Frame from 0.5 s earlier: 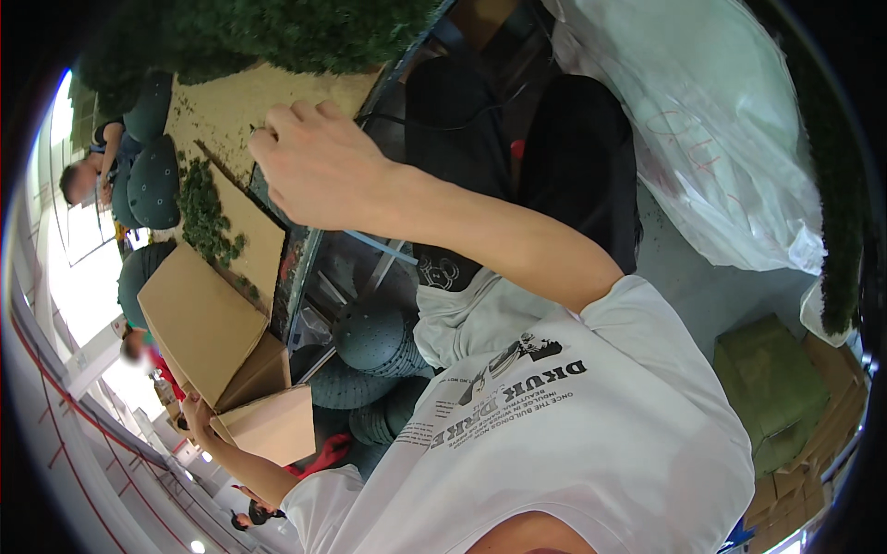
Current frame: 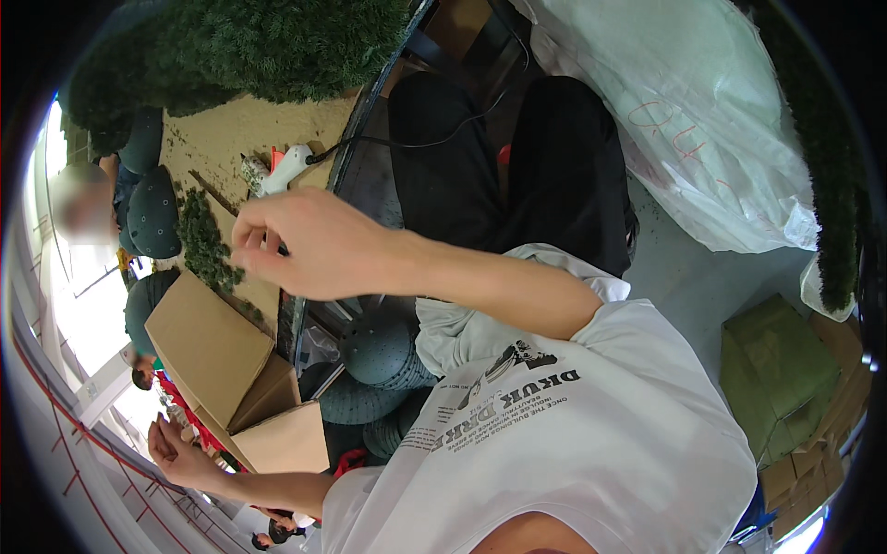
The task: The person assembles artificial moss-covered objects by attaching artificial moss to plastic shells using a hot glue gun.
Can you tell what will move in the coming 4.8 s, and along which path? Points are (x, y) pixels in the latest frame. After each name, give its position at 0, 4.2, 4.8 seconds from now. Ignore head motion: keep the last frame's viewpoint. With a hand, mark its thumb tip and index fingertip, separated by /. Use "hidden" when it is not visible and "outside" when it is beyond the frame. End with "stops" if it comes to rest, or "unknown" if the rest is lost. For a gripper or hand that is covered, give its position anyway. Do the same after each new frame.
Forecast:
right hand: (247, 264)/(250, 242) (392, 58)/(405, 56) (313, 166)/(296, 146)

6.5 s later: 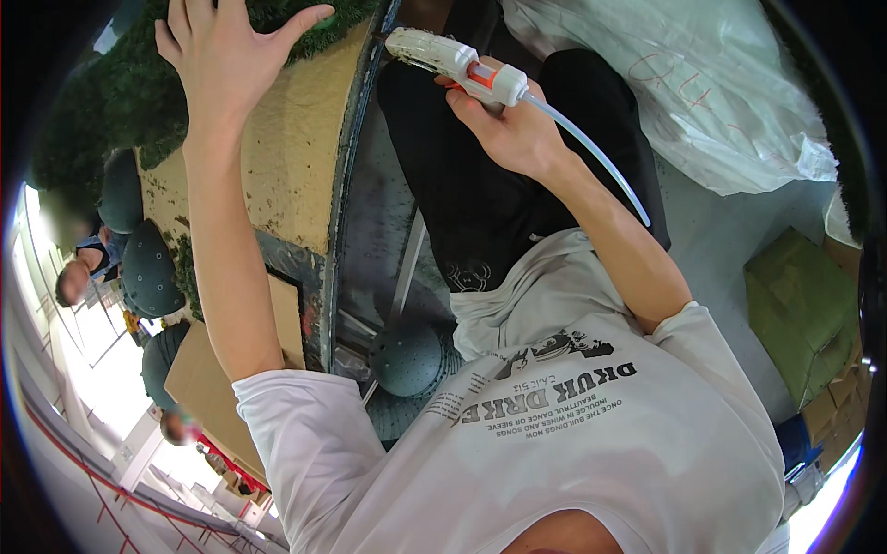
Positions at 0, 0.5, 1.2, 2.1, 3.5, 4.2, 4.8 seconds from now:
white hot glue gun: (460, 65) (413, 53) (409, 45) (408, 47) (250, 193) (250, 196) (255, 182)
left hand: (304, 8)/outside (305, 3)/outside (311, 0)/outside (306, 5)/outside (45, 308)/(39, 298) (206, 131)/(179, 106) (269, 285)/(246, 258)
right hand: (449, 99)/(449, 86) (413, 88)/(417, 72) (408, 73)/(417, 61) (406, 82)/(425, 68) (275, 219)/(254, 180) (267, 228)/(263, 193) (258, 305)/(261, 267)

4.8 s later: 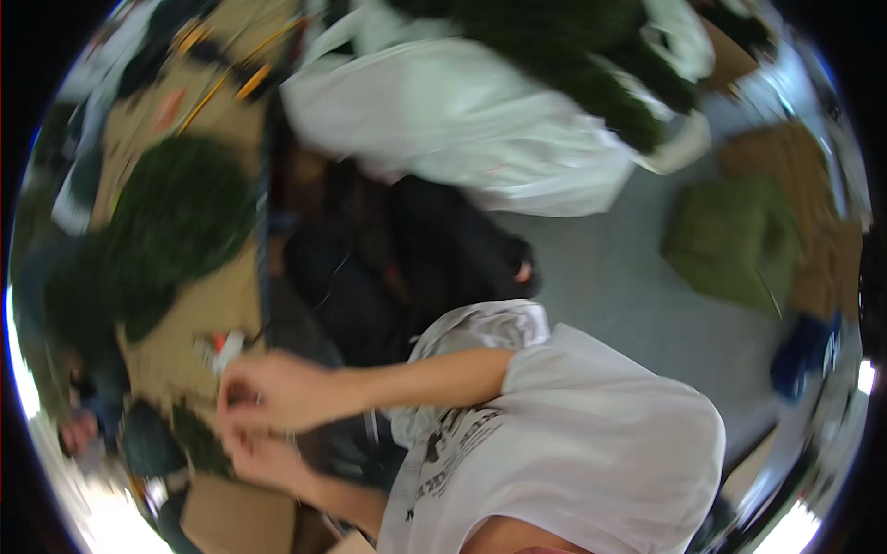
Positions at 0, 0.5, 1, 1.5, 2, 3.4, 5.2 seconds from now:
small green moss tuft: hidden (253, 344) (259, 319) (260, 278) (241, 236) hidden hidden
left hand: (242, 417)/(224, 403) (252, 358)/(234, 341) (250, 323)/(247, 317) (231, 279)/(214, 273) (215, 227)/(173, 190) (210, 221)/(179, 192) unknown
right hand: (234, 418)/(232, 399) (257, 346)/(251, 336) (268, 326)/(260, 314) (262, 281)/(260, 276) (246, 237)/(248, 241) (241, 227)/(246, 228) (233, 234)/(249, 231)

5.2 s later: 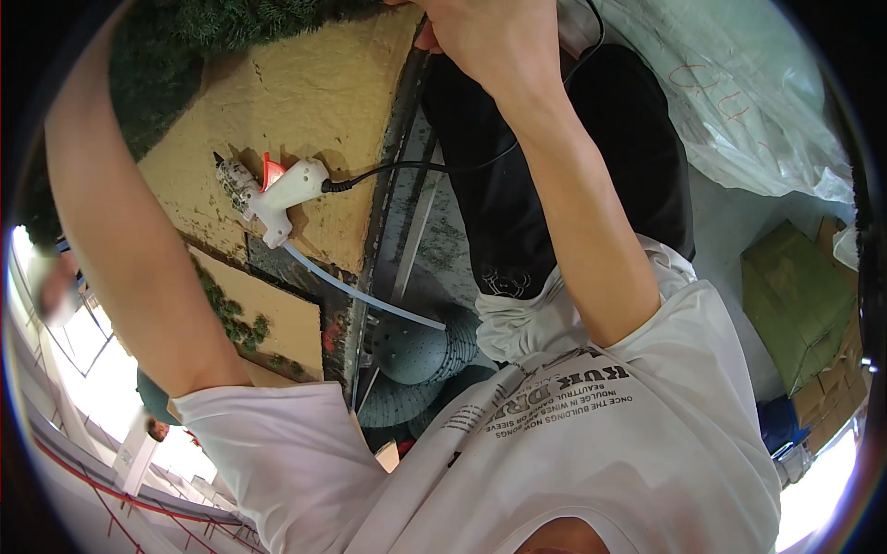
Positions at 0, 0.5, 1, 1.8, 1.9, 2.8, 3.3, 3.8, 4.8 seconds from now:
white hot glue gun: (273, 198) (273, 198) (273, 198) (273, 198) (247, 238) (266, 226) (448, 84) (375, 24) (356, 25)
right hand: outside outside outside (312, 128)/(307, 94) (302, 202)/(282, 159) (291, 248)/(268, 212) (459, 106)/(458, 53) (425, 57)/outside (407, 55)/outside

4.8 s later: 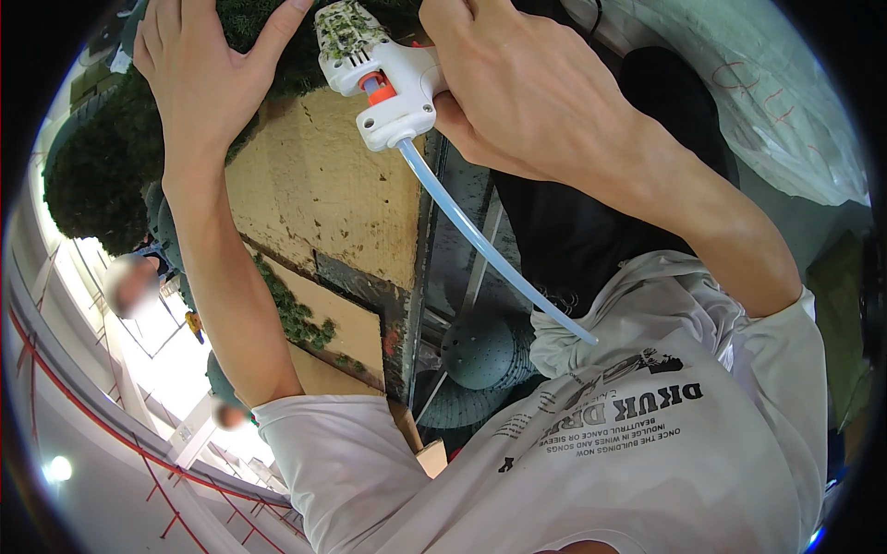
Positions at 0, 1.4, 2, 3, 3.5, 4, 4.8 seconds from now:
white hot glue gun: (381, 80) (382, 81) (424, 152) (336, 230) stops
left hand: outside (269, 4)/outside (281, 3)/outside (325, 436)/(329, 429) (294, 468)/(308, 465) (305, 469)/(311, 457) (362, 393)/(373, 359)
right hand: (440, 89)/(467, 29) (440, 91)/(465, 33) (465, 161)/(453, 110) (371, 250)/(360, 217) (396, 262)/(389, 240) (416, 268)/(412, 257) (373, 391)/(349, 372)

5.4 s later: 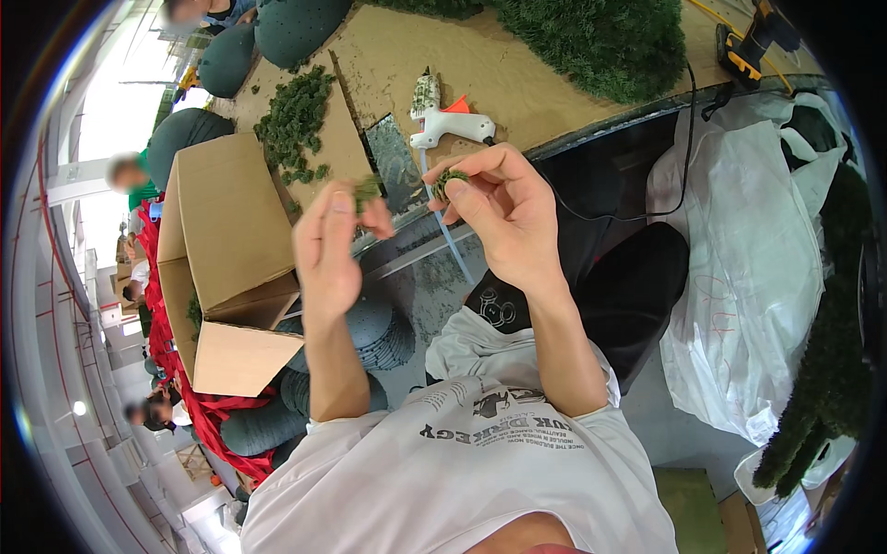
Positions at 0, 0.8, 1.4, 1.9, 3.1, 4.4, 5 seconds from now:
small green moss tuft: (448, 184) (528, 156) (548, 142) (584, 99) hidden hidden hidden
left hand: (333, 192)/(369, 199) (164, 254)/(160, 259) (528, 142)/(528, 127) (571, 63)/(566, 48) (619, 28)/outside outside outside
right hand: (450, 189)/(451, 167) (524, 166)/(515, 135) (560, 156)/(554, 136) (591, 109)/(587, 105) (627, 67)/(623, 76) (619, 62)/(634, 77) (615, 59)/(637, 76)

